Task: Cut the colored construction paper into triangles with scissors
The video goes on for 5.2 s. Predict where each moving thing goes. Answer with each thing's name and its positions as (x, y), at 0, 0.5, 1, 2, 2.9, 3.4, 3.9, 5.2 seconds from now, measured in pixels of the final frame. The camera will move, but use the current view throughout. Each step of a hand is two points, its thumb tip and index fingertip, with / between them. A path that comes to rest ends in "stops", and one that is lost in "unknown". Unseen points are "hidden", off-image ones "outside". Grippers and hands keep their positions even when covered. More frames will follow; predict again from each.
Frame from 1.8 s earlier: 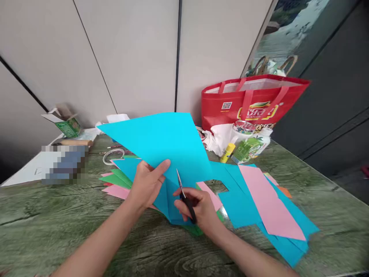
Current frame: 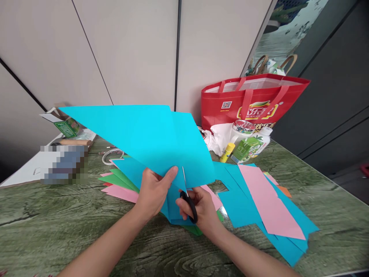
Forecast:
black-handled scissors: (187, 195) (187, 194) (189, 194) (192, 191) (193, 194) (193, 194) (195, 200) (194, 191)
blue paper triangle: (155, 142) (152, 136) (152, 138) hidden hidden (157, 143) (155, 142) (145, 137)
left hand: (178, 169)/(156, 185) (174, 164)/(145, 181) (173, 163)/(146, 181) unknown
right hand: (174, 201)/(188, 202) (176, 201)/(184, 195) (179, 203)/(178, 185) (180, 198)/(178, 187) (179, 199)/(185, 204) (178, 200)/(188, 206) (177, 198)/(186, 206) (182, 196)/(181, 175)

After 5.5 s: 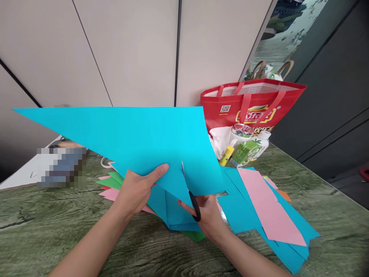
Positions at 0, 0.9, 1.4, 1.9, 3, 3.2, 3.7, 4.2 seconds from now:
blue paper triangle: (144, 142) (144, 141) (144, 142) (145, 143) (146, 145) (149, 146) stops
left hand: (168, 166)/(159, 147) (167, 165)/(158, 146) (167, 166)/(160, 148) (168, 166)/(164, 153) (167, 166)/(167, 159) (167, 168)/(165, 154) (169, 169)/(167, 153) (169, 168)/(169, 154)
right hand: (182, 200)/(181, 179) (183, 199)/(179, 179) (183, 198)/(178, 183) (183, 197)/(179, 179) (180, 199)/(179, 181) (180, 200)/(180, 180) (180, 198)/(180, 187) (180, 198)/(183, 184)

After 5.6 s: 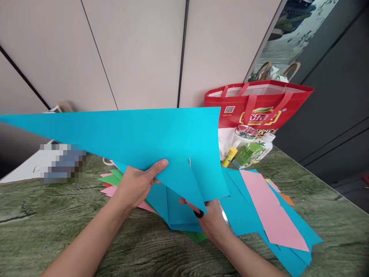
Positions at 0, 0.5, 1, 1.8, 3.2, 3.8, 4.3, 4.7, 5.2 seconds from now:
black-handled scissors: hidden (188, 193) (187, 196) (193, 188) (196, 187) stops
blue paper triangle: hidden (130, 134) (137, 134) (155, 152) (160, 154) stops

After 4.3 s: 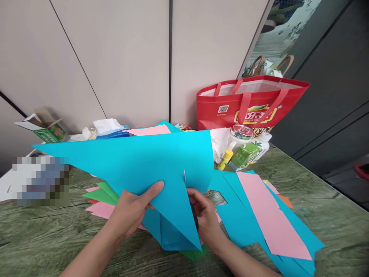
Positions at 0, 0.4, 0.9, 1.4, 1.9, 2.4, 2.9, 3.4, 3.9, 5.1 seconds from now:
black-handled scissors: (192, 208) (191, 207) (192, 206) (194, 204) (194, 205) (196, 205) (194, 186) (194, 179) (194, 179) (199, 192)
blue paper triangle: (150, 169) (150, 170) (151, 170) (155, 175) (156, 175) (160, 176) (159, 176) (163, 180) (163, 180) (168, 185)
left hand: (159, 182)/(154, 166) (160, 181)/(154, 163) (160, 182)/(153, 165) (166, 185)/(161, 168) (166, 185)/(162, 169) (167, 190)/(164, 170) (157, 180)/(157, 163) (158, 184)/(162, 182) (158, 182)/(157, 162) (162, 187)/(165, 178)
right hand: (177, 211)/(178, 193) (177, 209)/(178, 194) (179, 205)/(178, 194) (179, 205)/(181, 191) (184, 203)/(180, 192) (185, 200)/(182, 192) (181, 203)/(182, 190) (183, 199)/(184, 188) (184, 198)/(184, 189) (186, 198)/(186, 186)

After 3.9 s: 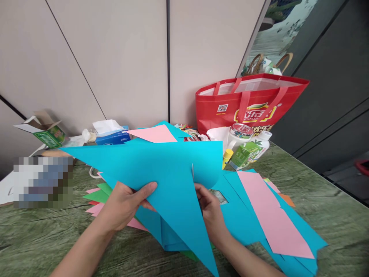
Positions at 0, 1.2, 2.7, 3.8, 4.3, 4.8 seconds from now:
black-handled scissors: (194, 178) (199, 191) (202, 197) (199, 181) (202, 178) (202, 178)
blue paper triangle: (163, 181) (168, 186) (172, 189) (171, 192) (173, 195) (173, 195)
left hand: (157, 183)/(156, 162) (161, 187)/(165, 179) (163, 190)/(166, 180) (154, 179)/(152, 158) (156, 184)/(159, 176) (156, 183)/(161, 174)
right hand: (184, 198)/(184, 189) (187, 198)/(186, 186) (189, 193)/(190, 183) (187, 196)/(189, 185) (190, 192)/(191, 182) (189, 192)/(191, 183)

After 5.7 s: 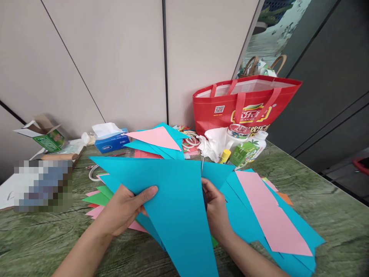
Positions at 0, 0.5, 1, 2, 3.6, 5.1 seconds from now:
black-handled scissors: (203, 185) (200, 187) (190, 215) (202, 211) (213, 220) (186, 179)
blue paper triangle: (175, 198) (155, 182) (148, 165) (159, 141) (159, 141) hidden
blue paper offcut: (216, 175) (216, 189) stops
creased blue paper sheet: (150, 227) (150, 227) (150, 227) hidden (159, 217) (126, 147)
left hand: (157, 188)/(162, 179) (144, 173)/(143, 160) (140, 161)/(140, 159) unknown
right hand: (190, 191)/(192, 181) (189, 192)/(192, 183) (208, 220)/(187, 205) (217, 223)/(203, 210) (209, 226)/(200, 215) (169, 178)/(179, 168)

